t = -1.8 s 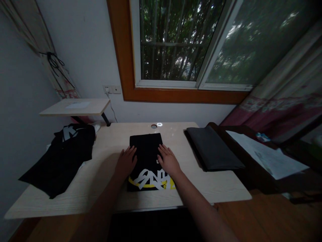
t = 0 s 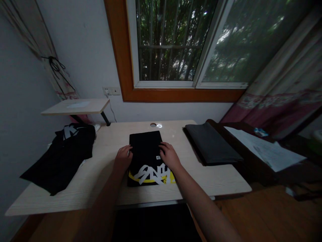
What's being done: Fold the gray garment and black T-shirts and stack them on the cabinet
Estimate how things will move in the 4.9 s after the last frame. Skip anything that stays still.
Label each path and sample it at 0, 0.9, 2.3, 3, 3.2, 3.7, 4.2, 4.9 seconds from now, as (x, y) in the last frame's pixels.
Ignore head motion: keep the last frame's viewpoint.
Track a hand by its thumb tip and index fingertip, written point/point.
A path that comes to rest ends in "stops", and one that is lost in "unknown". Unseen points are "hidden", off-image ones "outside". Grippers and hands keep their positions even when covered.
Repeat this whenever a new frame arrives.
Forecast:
black T-shirt with white and yellow print: (148, 157) (149, 158) (148, 157) (146, 125) (146, 143) (146, 150) (147, 155) (147, 155)
left hand: (130, 152)/(133, 147) (130, 149)/(128, 143) (139, 155)/(134, 143) (134, 129)/(132, 119) (133, 149)/(135, 141) (135, 152)/(128, 142) (136, 157)/(133, 144) (131, 147)/(130, 145)
right hand: (162, 151)/(159, 146) (166, 149)/(164, 145) (162, 151)/(161, 142) (165, 129)/(162, 129) (164, 148)/(161, 150) unknown

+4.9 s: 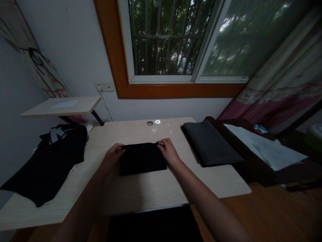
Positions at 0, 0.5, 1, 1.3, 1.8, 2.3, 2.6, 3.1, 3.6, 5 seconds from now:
black T-shirt with white and yellow print: (143, 158) (142, 157) (142, 155) (142, 154) (142, 155) (143, 155) (143, 155) (143, 155) (143, 155) (142, 147)
left hand: (126, 149)/(125, 147) (124, 146)/(123, 147) (123, 144)/(121, 146) (122, 144)/(121, 145) (123, 145)/(122, 142) (142, 152)/(143, 145) (139, 151)/(139, 144) (121, 150)/(123, 143) (135, 175)/(141, 162) (125, 160)/(131, 152)
right hand: (159, 146)/(158, 144) (157, 142)/(158, 142) (159, 141)/(159, 139) (160, 141)/(158, 141) (159, 140)/(159, 139) (149, 148)/(146, 142) (148, 150)/(149, 141) (162, 151)/(161, 142) (152, 167)/(147, 153) (161, 149)/(159, 149)

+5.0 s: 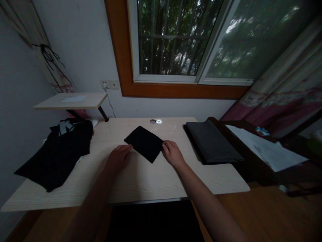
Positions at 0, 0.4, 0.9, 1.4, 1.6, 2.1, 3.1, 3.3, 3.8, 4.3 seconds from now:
left hand: (129, 154)/(134, 147) (127, 151)/(131, 144) (130, 152)/(134, 146) (129, 152)/(134, 146) (132, 154)/(137, 148) (146, 148)/(151, 140) (133, 134)/(133, 128) (133, 137)/(132, 130) (128, 141)/(123, 133) (137, 143)/(126, 133)
right hand: (164, 145)/(162, 145) (161, 151)/(162, 158) (159, 155)/(155, 154) (158, 154)/(154, 152) (159, 154)/(154, 153) (158, 154)/(155, 154) (160, 151)/(155, 143) (159, 153)/(154, 146) stops

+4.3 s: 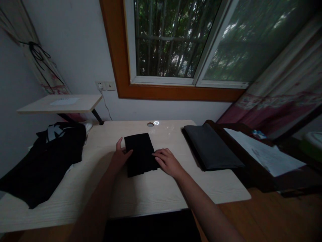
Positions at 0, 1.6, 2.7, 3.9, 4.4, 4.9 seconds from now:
black T-shirt with white and yellow print: (140, 154) (138, 159) (172, 148) hidden (206, 141) (207, 142)
left hand: (133, 150)/(122, 138) (129, 145)/(123, 135) (129, 147)/(126, 136) (131, 149)/(129, 138) (131, 150)/(131, 139) (131, 148)/(133, 141)
right hand: (157, 159)/(152, 154) (154, 147)/(148, 145) (176, 144)/(174, 135) unknown

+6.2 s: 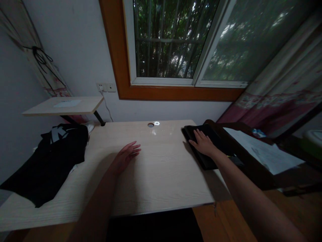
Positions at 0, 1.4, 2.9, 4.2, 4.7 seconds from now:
black T-shirt with gray logo: (51, 163) (51, 163) (141, 164) (151, 162) (151, 162)
left hand: (132, 148)/(136, 143) (107, 147)/(107, 142) (157, 173)/(163, 173) (124, 153)/(124, 152) (124, 152)/(124, 151)
right hand: (190, 140)/(194, 131) (170, 157)/(167, 152) (170, 165)/(162, 156) (178, 154)/(171, 146) (178, 154)/(171, 146)

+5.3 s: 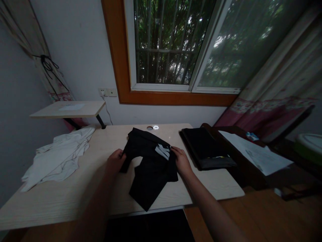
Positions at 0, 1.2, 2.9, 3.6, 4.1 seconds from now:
black T-shirt with gray logo: (151, 163) (151, 164) (154, 154) (148, 157) (145, 157)
left hand: (124, 154)/(123, 156) (124, 152)/(123, 155) (137, 149)/(132, 139) (109, 140)/(110, 140) (106, 133)/(105, 134)

